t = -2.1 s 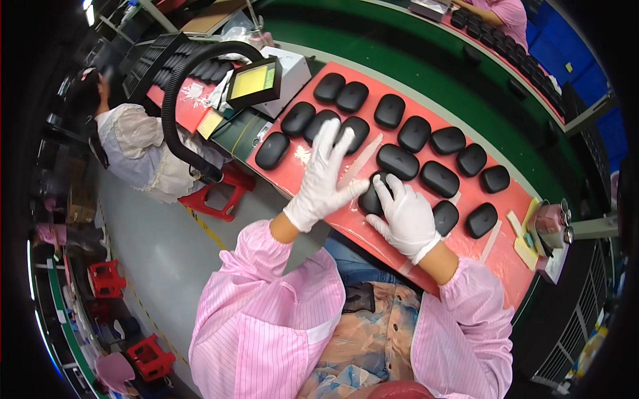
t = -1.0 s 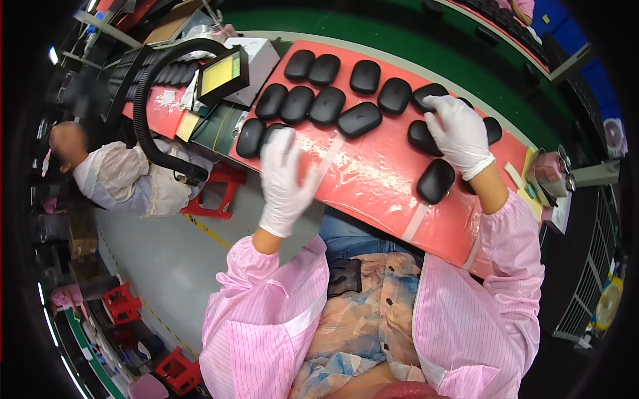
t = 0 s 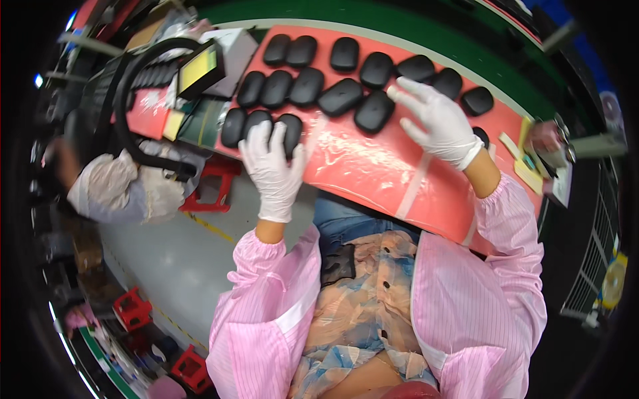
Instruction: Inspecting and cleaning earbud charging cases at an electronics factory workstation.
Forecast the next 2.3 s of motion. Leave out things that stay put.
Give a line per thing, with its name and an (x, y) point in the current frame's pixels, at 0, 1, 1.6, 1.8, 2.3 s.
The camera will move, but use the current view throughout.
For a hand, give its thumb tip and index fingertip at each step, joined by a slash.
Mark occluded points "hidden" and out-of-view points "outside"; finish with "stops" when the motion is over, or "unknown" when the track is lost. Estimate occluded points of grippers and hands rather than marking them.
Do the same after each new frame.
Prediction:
left hand: (300, 147)/(284, 125) (428, 40)/(435, 9) (444, 2)/outside outside outside
right hand: (416, 119)/(403, 90) (439, 136)/(447, 107) (450, 141)/(450, 121) (449, 140)/(447, 121) (451, 131)/(447, 118)

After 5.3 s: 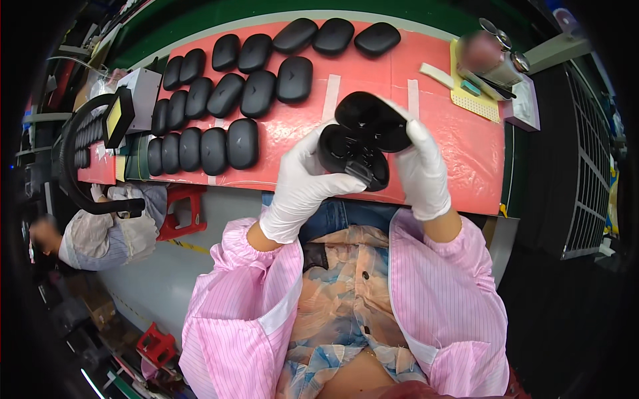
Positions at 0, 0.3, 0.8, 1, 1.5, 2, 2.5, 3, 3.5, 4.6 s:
black earbud charging case: (359, 150) (353, 141) (335, 157) (345, 153) (378, 159) (347, 152) (332, 176) (175, 190) (171, 194) (342, 149)
small dark plastic piece: (357, 172) (357, 158) (514, 196) hidden hidden hidden hidden hidden hidden hidden
left hand: (357, 175)/(344, 124) (365, 172)/(355, 123) (345, 164)/(344, 123) (358, 164)/(350, 119) (397, 184)/(382, 120) (341, 185)/(323, 131) (243, 224)/(266, 163) (160, 205)/(174, 187) (159, 199)/(167, 191) (138, 142)/(138, 140)
right hand: (391, 146)/(384, 103) (371, 171)/(375, 155) (511, 178)/(514, 179) (502, 175)/(504, 175) (410, 193)/(410, 141) (348, 172)/(330, 128) (290, 161)/(278, 158) (274, 170)/(264, 157) (304, 163)/(296, 156) (356, 158)/(336, 101)

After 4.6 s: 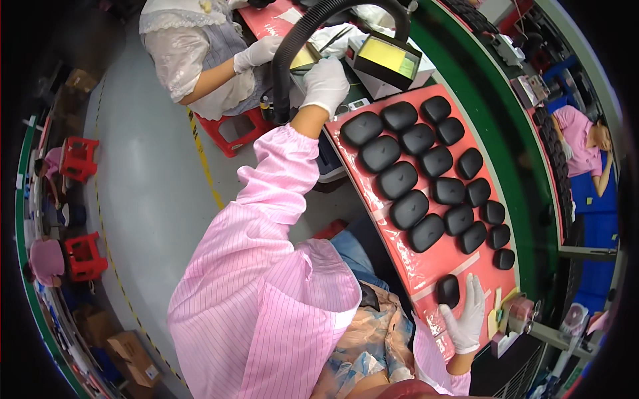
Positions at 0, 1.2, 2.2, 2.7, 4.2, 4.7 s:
black earbud charging case: (448, 291) hidden (443, 286) (435, 289) (429, 294) (424, 294)
white cleaning wipe: hidden hidden hidden hidden (515, 333) (504, 321)
left hand: (338, 74)/(335, 70) (333, 73)/(332, 71) (427, 292)/(457, 266) (429, 308)/(441, 271) (446, 286)/(448, 285) (439, 285)/(444, 285)
right hand: (448, 302)/(476, 272) (405, 42)/(404, 48) (433, 303)/(456, 285) (448, 310)/(453, 269) (523, 336)/(521, 336) (511, 331)/(504, 328)

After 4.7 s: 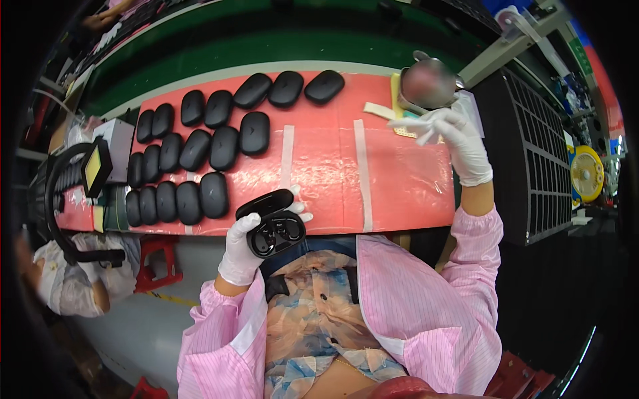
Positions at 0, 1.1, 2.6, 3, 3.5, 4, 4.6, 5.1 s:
black earbud charging case: (274, 228) (144, 243) (202, 200) (225, 191) (241, 199) (240, 213) (247, 213) (255, 213)
white cleaning wipe: (409, 124) (331, 168) (442, 65) (440, 64) (297, 158) (288, 196) (280, 206) (283, 188)
left hand: (253, 216)/(289, 194) (128, 247)/(138, 237) (134, 215)/(193, 149) (164, 199)/(216, 146) (176, 187)/(249, 137) (192, 208)/(254, 147) (206, 207)/(262, 152) (212, 192)/(258, 159)
right hand: (433, 120)/(422, 127) (335, 158)/(331, 155) (446, 67)/(444, 62) (446, 68)/(441, 62) (324, 161)/(301, 156) (311, 191)/(288, 192) (313, 192)/(284, 196) (305, 205)/(277, 203)

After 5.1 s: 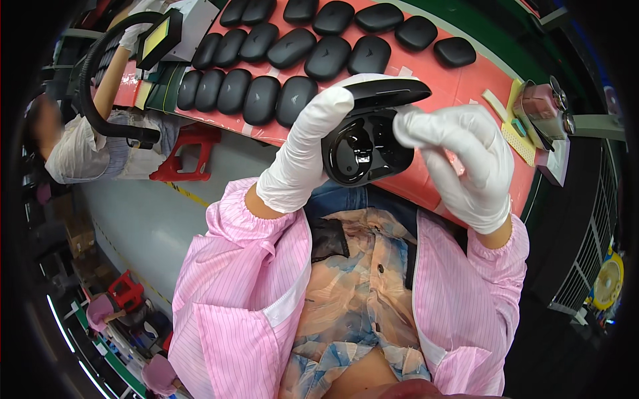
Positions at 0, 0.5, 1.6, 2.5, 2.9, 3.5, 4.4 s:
black earbud charging case: (367, 141) (359, 149) (376, 148) (404, 152) (381, 135) (391, 128) (396, 131)
white cleaning wipe: (405, 128) (377, 155) (444, 78) (469, 108) (375, 144) (421, 120) (395, 136)
left hand: (333, 89)/(390, 82) (362, 100)/(406, 87) (334, 67)/(406, 109) (370, 83)/(422, 114) (366, 106)/(390, 115) (402, 152)/(388, 80) (396, 143)/(394, 77)
right hand: (415, 158)/(398, 141) (394, 168)/(375, 156) (458, 98)/(443, 80) (466, 120)/(467, 105) (411, 153)/(392, 131) (436, 124)/(426, 110) (423, 149)/(413, 129)

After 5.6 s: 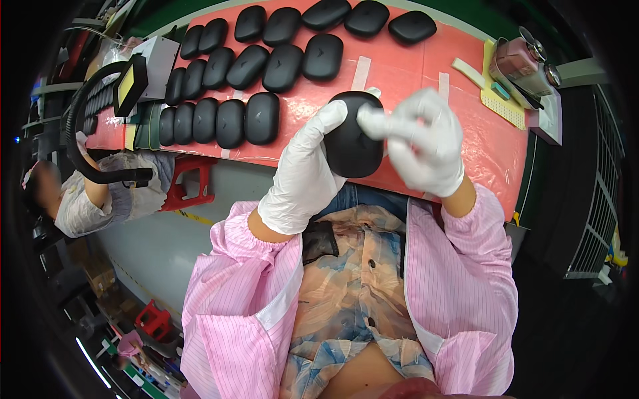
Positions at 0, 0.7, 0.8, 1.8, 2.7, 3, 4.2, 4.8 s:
black earbud charging case: (353, 135) (342, 135) (343, 138) (336, 134) (520, 149) (520, 150) (524, 152) (518, 154)
black earbud charging case: hidden hidden hidden hidden outside outside (385, 112) (462, 148)
white cleaning wipe: (370, 121) (357, 77) (344, 102) (419, 157) (416, 113) stops
left hand: (331, 108)/(368, 98) (302, 79)/(381, 87) (301, 79)/(381, 87) (292, 73)/(390, 63) outside (488, 1)/outside (366, 133)/(376, 90) (302, 213)/(312, 217)
right hand: (401, 135)/(368, 118) (387, 105)/(360, 89) (379, 118)/(347, 106) (424, 167)/(412, 154) (519, 159)/(533, 149) (516, 161)/(529, 150) (489, 155)/(513, 130) (445, 157)/(462, 126)

